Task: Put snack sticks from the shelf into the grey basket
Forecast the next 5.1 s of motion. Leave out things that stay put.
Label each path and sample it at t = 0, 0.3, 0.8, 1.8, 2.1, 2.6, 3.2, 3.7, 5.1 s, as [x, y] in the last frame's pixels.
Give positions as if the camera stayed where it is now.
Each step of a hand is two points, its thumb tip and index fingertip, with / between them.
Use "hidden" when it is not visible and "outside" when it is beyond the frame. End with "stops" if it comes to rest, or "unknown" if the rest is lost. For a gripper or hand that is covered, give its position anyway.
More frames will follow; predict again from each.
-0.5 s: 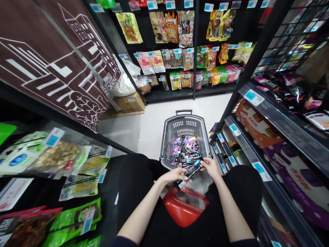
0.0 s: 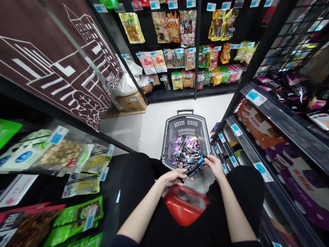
bunch of black and blue snack sticks: [194, 168] [191, 162] [192, 161] [191, 172] [190, 168] [191, 160] [190, 159] [188, 155] hidden
bunch of black and white snack sticks: hidden hidden hidden hidden hidden hidden hidden outside [201, 166]
left hand: [188, 178]/[191, 174] [182, 169]/[183, 162] [182, 161]/[182, 159] [190, 178]/[191, 178] [183, 175]/[188, 167] [181, 161]/[183, 156] [178, 157]/[177, 155] [181, 161]/[183, 160] [191, 166]/[193, 161]
right hand: [204, 159]/[204, 160] [203, 160]/[204, 159] [201, 161]/[203, 159] [199, 165]/[199, 163] [203, 161]/[201, 159] [206, 156]/[206, 157] [201, 153]/[202, 158] outside [210, 167]/[211, 163]

